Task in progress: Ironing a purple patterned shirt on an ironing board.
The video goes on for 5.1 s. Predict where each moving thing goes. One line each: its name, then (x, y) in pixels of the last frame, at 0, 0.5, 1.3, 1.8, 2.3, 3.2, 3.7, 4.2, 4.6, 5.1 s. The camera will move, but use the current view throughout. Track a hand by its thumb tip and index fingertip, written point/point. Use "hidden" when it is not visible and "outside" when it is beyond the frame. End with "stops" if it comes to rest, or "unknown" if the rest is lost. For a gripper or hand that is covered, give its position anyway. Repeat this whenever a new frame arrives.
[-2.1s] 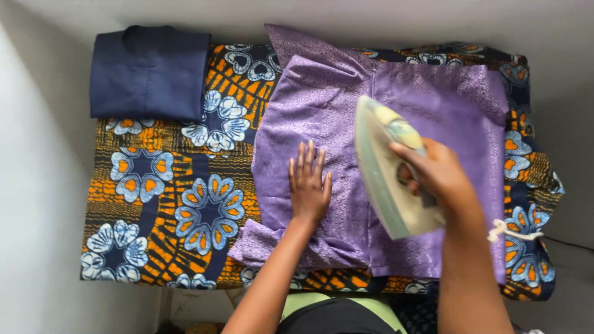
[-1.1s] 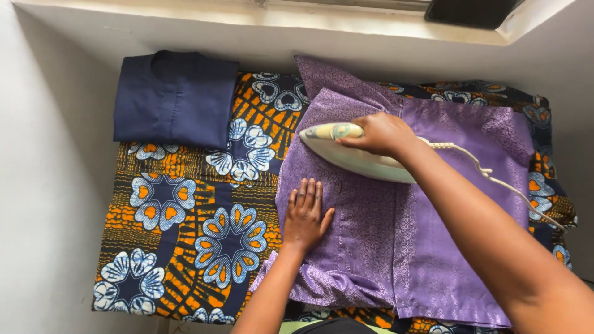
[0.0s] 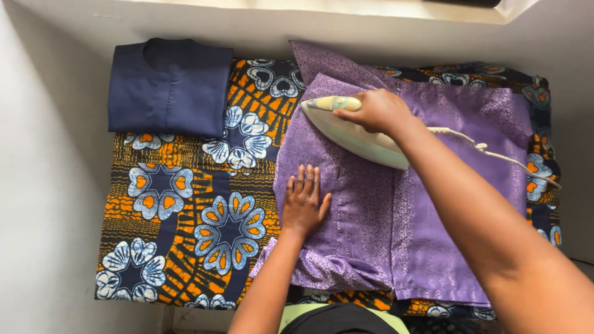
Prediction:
steam iron: (357, 130) (339, 129) (350, 142) (350, 226) (352, 235) (346, 252) (350, 249) (298, 212) (296, 187) (300, 176)
left hand: (330, 195)/(315, 169) (329, 196)/(315, 170) (320, 200)/(308, 175) (279, 180)/(274, 178) (282, 198)/(277, 196) (284, 197)/(277, 197) (279, 186)/(272, 184) (276, 188)/(272, 187) (271, 184)/(271, 187) (263, 174)/(267, 186)
right hand: (336, 115)/(357, 116) (315, 120)/(334, 115) (321, 137)/(345, 127) (323, 219)/(348, 207) (321, 230)/(345, 218) (320, 261)/(345, 244) (321, 247)/(346, 230) (287, 188)/(299, 195) (291, 154)/(308, 167) (295, 141)/(312, 154)

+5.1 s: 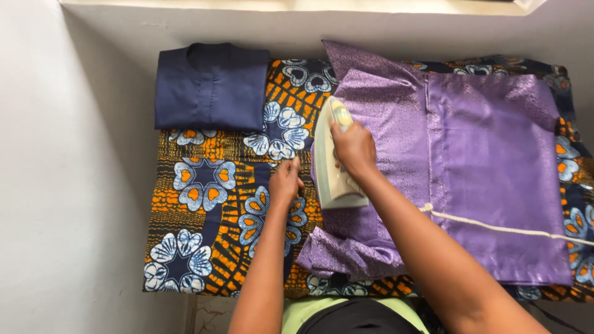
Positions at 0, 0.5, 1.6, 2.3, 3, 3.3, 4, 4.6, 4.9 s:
steam iron: (338, 156) (338, 179) (392, 194) (413, 159) (414, 188) (409, 206) (476, 208) (437, 230) (398, 223)
left hand: (298, 159)/(300, 171) (291, 157)/(297, 169) (343, 173)/(339, 159) (363, 180)/(348, 148) (363, 181)/(346, 150) (362, 186)/(347, 155) (386, 232)/(371, 223) (339, 237)/(326, 237) (333, 236)/(323, 243)
right hand: (333, 121)/(347, 135) (333, 147)/(347, 159) (390, 171)/(398, 178) (411, 129)/(422, 145) (415, 159)/(425, 175) (407, 180)/(421, 189) (463, 210)/(467, 188) (426, 246)/(428, 222) (386, 234)/(386, 211)

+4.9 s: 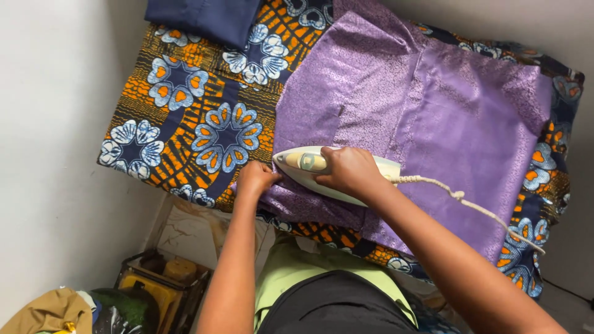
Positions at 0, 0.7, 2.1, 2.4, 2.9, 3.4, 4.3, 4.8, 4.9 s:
steam iron: (332, 173) (294, 158) (291, 163) (316, 169) (306, 158) (320, 171) (384, 108) (381, 121) (380, 115)
left hand: (280, 177)/(270, 181) (266, 181)/(265, 181) (268, 185)/(264, 185) (270, 182)/(266, 185) (254, 151)/(253, 153) (258, 130)/(259, 131) (280, 133)/(270, 134) stops
right hand: (316, 178)/(327, 159) (273, 158)/(290, 140) (275, 165)/(293, 146) (304, 165)/(327, 150) (292, 156)/(311, 141) (302, 170)/(322, 157) (378, 83)/(401, 88) (380, 98)/(398, 105) (381, 91)/(400, 99)

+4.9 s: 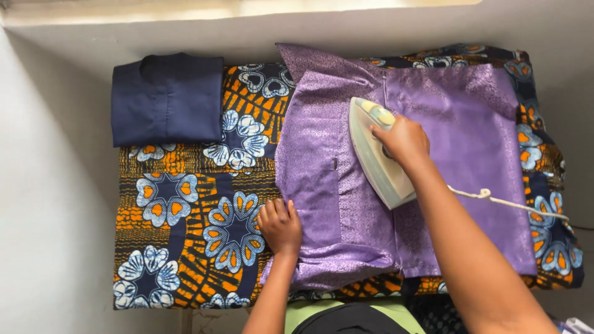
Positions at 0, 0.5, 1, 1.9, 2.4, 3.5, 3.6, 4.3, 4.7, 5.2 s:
steam iron: (381, 151) (437, 187) (555, 122) (592, 52) (593, 50) (575, 62) stops
left hand: (290, 201)/(283, 207) (293, 202)/(278, 194) (411, 207)/(398, 181) (407, 206)/(397, 180) (404, 206)/(394, 180) (275, 183)/(260, 178) (272, 180)/(256, 177) (283, 143)/(272, 146) (282, 144)/(279, 144) (277, 164)/(279, 160)
right hand: (373, 130)/(391, 128) (422, 173)/(436, 174) (557, 146)/(571, 122) (563, 79)/(590, 67) (560, 75)/outside (497, 177)/(519, 166) (492, 174)/(514, 162) (497, 143)/(503, 149) (496, 147)/(496, 147) (502, 162)/(500, 160)

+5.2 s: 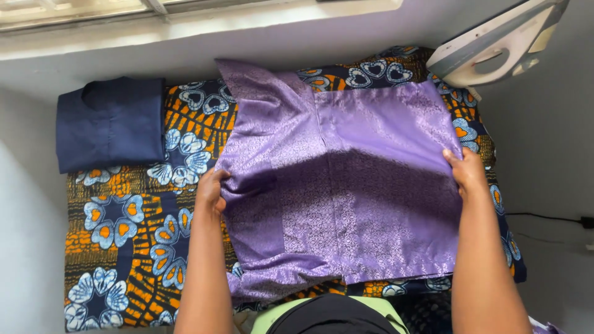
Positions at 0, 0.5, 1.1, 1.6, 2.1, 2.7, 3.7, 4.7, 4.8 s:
steam iron: (497, 46) (497, 46) (497, 46) (497, 46) (497, 46) (495, 43) (372, 99) (264, 148) (262, 158)
purple patterned shirt: (339, 181) (332, 212) (323, 221) (324, 215) (321, 214) stops
left hand: (227, 174)/(229, 170) (228, 269)/(232, 262) (221, 219)/(221, 220) (237, 221)/(233, 222) (286, 180)/(268, 167) (295, 181)/(283, 160) (295, 183)/(282, 161) (236, 186)/(226, 190) (239, 188)/(230, 193)
right hand: (444, 151)/(444, 150) (454, 219)/(460, 218) (432, 178)/(449, 165) (430, 160)/(444, 157) (479, 115)/(512, 97) (502, 55)/(520, 42) (361, 101)/(362, 74) (244, 150)/(262, 127) (241, 158)/(263, 139)

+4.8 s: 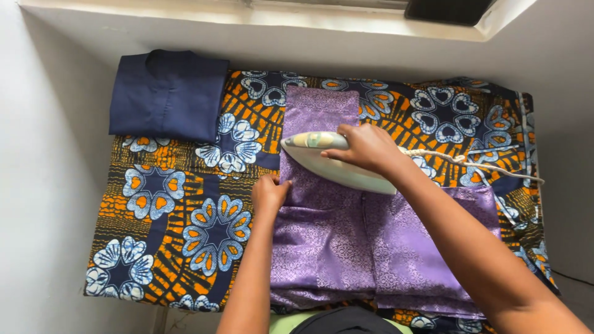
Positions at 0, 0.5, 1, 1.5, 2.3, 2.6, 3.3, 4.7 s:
steam iron: (342, 161) (336, 148) (328, 144) (355, 124) (325, 115) (354, 123) (382, 128) (326, 161)
left hand: (291, 183)/(280, 186) (285, 176)/(282, 180) (285, 179)/(282, 183) (282, 179)/(281, 183) (280, 180)/(280, 185) (280, 179)/(280, 185) (281, 179)/(279, 185) (279, 206)/(276, 207)
right hand: (322, 156)/(342, 142) (320, 146)/(337, 144) (313, 137)/(332, 129) (342, 104)/(365, 110) (311, 93)/(336, 96) (340, 98)/(365, 108) (366, 110)/(394, 109) (320, 172)/(329, 155)

